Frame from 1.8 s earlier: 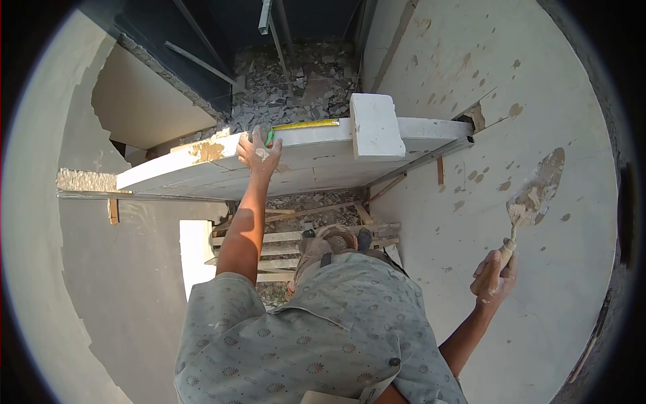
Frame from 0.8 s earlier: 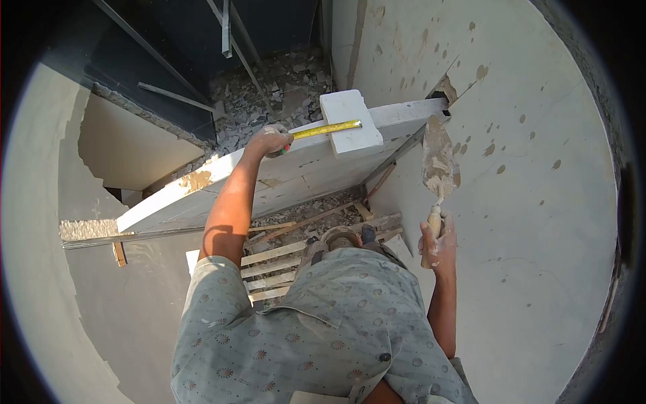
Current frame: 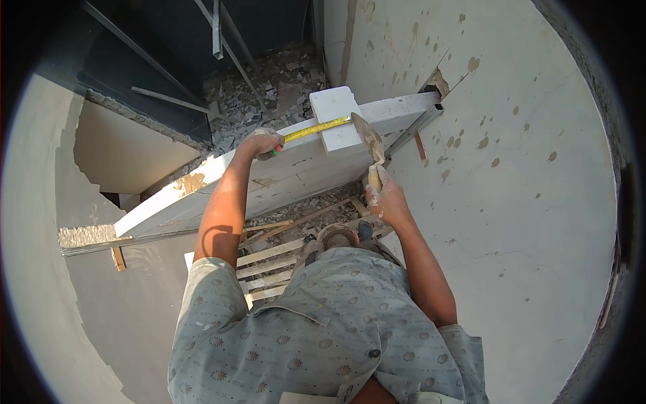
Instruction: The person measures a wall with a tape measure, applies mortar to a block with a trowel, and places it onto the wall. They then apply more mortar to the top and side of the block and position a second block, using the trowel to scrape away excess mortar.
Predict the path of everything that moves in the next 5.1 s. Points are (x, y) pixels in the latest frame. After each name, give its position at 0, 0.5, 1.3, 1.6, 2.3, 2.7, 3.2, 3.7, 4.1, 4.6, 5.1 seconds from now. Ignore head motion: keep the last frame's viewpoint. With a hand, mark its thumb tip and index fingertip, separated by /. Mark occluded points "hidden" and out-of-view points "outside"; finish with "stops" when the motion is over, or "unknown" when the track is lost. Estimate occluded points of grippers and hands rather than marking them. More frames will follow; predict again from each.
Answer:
mortar-stained trowel with wooden handle: (374, 148) (368, 147) (363, 138) (362, 136) (356, 123) (343, 94) (365, 148) (344, 90) (387, 172) (373, 127) (357, 88)
tape measure with yellow blade: (270, 144) (269, 146) (227, 162) stops
left hand: (280, 143)/(277, 150) (281, 144)/(277, 146) (240, 157)/(220, 150) (326, 140)/(304, 143) (340, 125)/(316, 125) (349, 143)/(340, 126) (340, 126)/(313, 126) (340, 132)/(322, 121) (339, 127)/(314, 125) (330, 120)/(312, 123) (332, 119)/(313, 124)
right hand: (371, 187)/(380, 168) (360, 184)/(372, 166) (357, 174)/(369, 157) (352, 172)/(362, 159) (344, 158)/(351, 153) (328, 128)/(338, 120) (352, 188)/(363, 172) (333, 125)/(342, 116) (381, 217)/(390, 199) (381, 170)/(393, 149) (371, 139)/(378, 111)

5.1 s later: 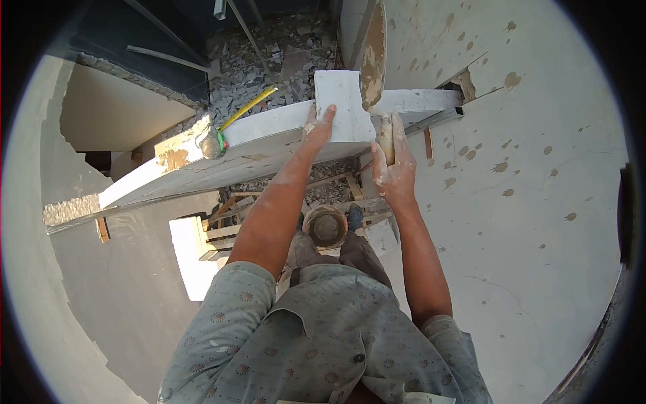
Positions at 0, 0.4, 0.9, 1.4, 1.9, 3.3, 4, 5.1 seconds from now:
mortar-stained trowel with wooden handle: (372, 81) (369, 70) (362, 58) (357, 73) (368, 48) (385, 87) (359, 140) (381, 100)
white aerated concrete block: (343, 107) (342, 106) (343, 107) (342, 107) hidden (343, 106) hidden (341, 88)
right hand: (378, 146)/(393, 115) (377, 127)/(389, 99) (377, 112)/(388, 84) (372, 110)/(382, 84) (372, 106)/(385, 79) (378, 147)/(393, 117) (376, 192)/(383, 165) (389, 161)/(407, 136)

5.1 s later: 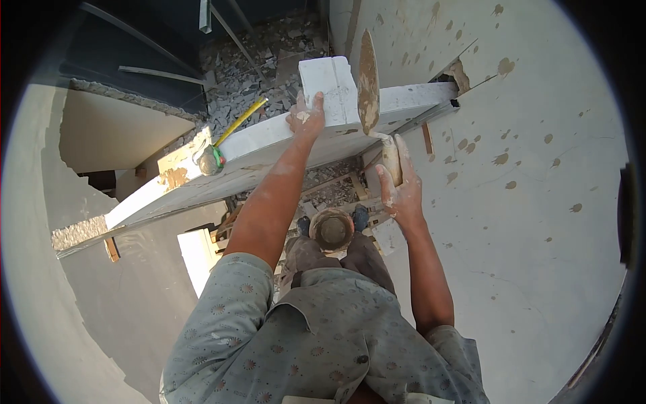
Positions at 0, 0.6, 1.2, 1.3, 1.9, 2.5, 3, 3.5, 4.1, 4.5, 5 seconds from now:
mortar-stained trowel with wooden handle: (368, 104) (347, 108) (344, 89) (345, 63) (344, 104) (348, 107) (380, 40) (363, 60) (355, 66) (335, 83) (331, 94)
white aerated concrete block: (330, 93) (330, 92) (329, 91) (330, 91) (330, 92) (329, 91) (330, 92) (330, 92) (327, 119) stops
left hand: (321, 94)/(299, 93) (321, 92)/(299, 91) (322, 98)/(301, 96) (322, 97)/(299, 95) (322, 96)/(301, 93) (321, 92)/(301, 88) (322, 96)/(301, 92) (322, 98)/(301, 94) (313, 122)/(297, 118) stops
right hand: (383, 166)/(399, 139) (371, 153)/(377, 129) (367, 126)/(376, 101) (368, 118)/(379, 90) (367, 147)/(377, 120) (372, 151)/(382, 123) (364, 101)/(380, 80) (352, 111)/(361, 101) (367, 125)/(382, 105) (360, 129)/(372, 104) (355, 126)/(364, 105)

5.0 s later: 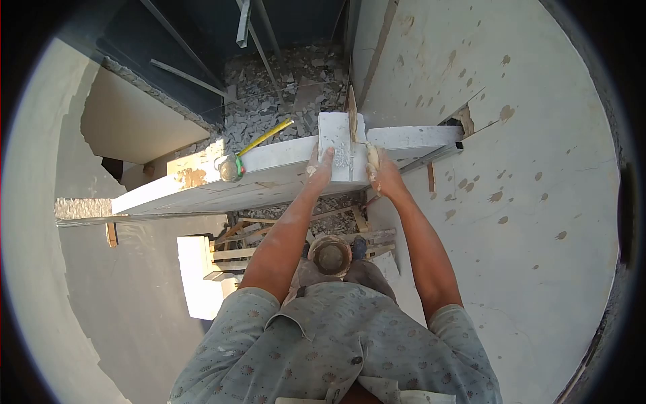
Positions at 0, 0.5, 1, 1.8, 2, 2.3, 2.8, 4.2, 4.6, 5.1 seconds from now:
mortar-stained trowel with wooden handle: (353, 125) (388, 94) (354, 155) (398, 167) (383, 158) (379, 76) (368, 96) (378, 86) (336, 101) (345, 122)
white aerated concrete block: (342, 147) (345, 148) (343, 148) (328, 205) (333, 215) (329, 136) stops
left hand: (332, 147)/(320, 141) (333, 148)/(317, 144) (332, 148)/(318, 142) (310, 213)/(308, 203) (320, 224)/(304, 200) (328, 159)/(307, 123) (325, 153)/(306, 107) stops
right hand: (371, 156)/(380, 139) (378, 162)/(395, 141) (370, 196)/(377, 178) (362, 212)/(371, 203) (351, 210)/(360, 198) (349, 159)/(363, 121) (361, 159)/(378, 143) (389, 164)/(405, 130) (365, 172)/(379, 132) (370, 168)/(375, 149)

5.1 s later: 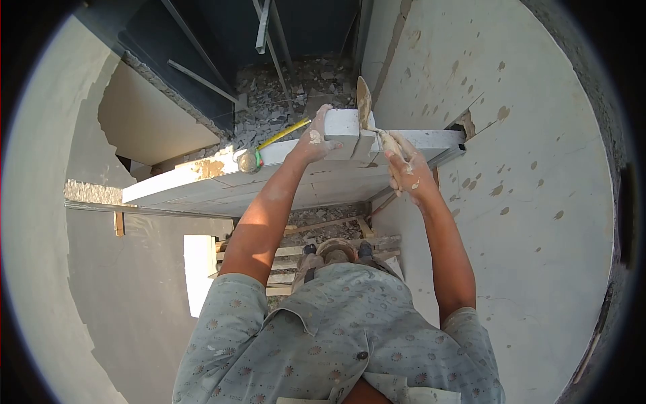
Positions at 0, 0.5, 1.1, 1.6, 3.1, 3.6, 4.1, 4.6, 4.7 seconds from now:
mortar-stained trowel with wooden handle: (364, 113) (447, 96) (363, 128) (404, 113) (378, 108) (430, 96) (368, 125) (407, 86) (400, 107)
right hand: (386, 151)/(389, 139) (401, 159)/(419, 137) (384, 173)/(395, 151) (390, 175)/(398, 158) (360, 154)/(372, 143) (358, 150)/(378, 134) (358, 158)/(369, 147) (369, 148)/(379, 136) (367, 156)/(377, 143)

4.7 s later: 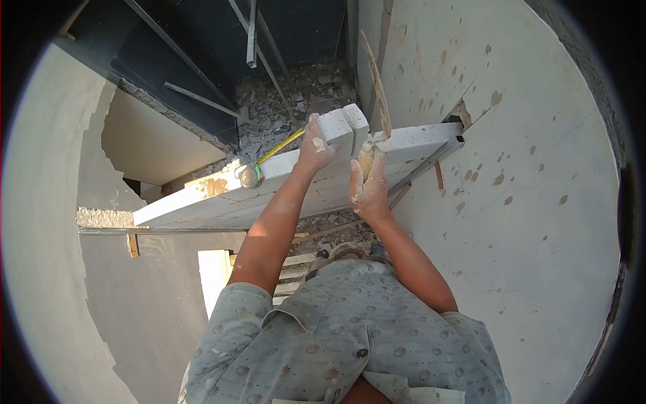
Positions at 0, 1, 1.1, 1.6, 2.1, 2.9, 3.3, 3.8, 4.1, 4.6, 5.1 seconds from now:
mortar-stained trowel with wooden handle: (383, 109) (389, 88) (356, 127) (359, 131) (431, 158) (375, 146) (356, 152) (364, 118) (360, 104) (354, 120) (387, 95)
white aerated concrete block: (342, 127) (343, 131) (342, 133) (336, 134) (354, 148) (345, 143) (346, 142) (346, 143) (346, 143) (346, 143) (339, 132)
left hand: (339, 148)/(314, 115) (342, 150)/(316, 121) (341, 152)/(317, 123) (339, 143)/(308, 122) (346, 152)/(332, 134) (336, 143)/(320, 138) (336, 142)/(323, 136) (336, 145)/(324, 138) (336, 146)/(323, 140) (337, 140)/(323, 135) (336, 145)/(312, 128)
right hand: (355, 163)/(365, 148) (344, 156)/(357, 137) (347, 168)/(356, 159) (348, 177)/(358, 167) (404, 208)/(409, 201) (377, 194)/(389, 168) (367, 196)/(375, 171) (370, 170)/(381, 144) (369, 154)/(378, 128) (371, 149)/(378, 129) (367, 138)/(372, 126)

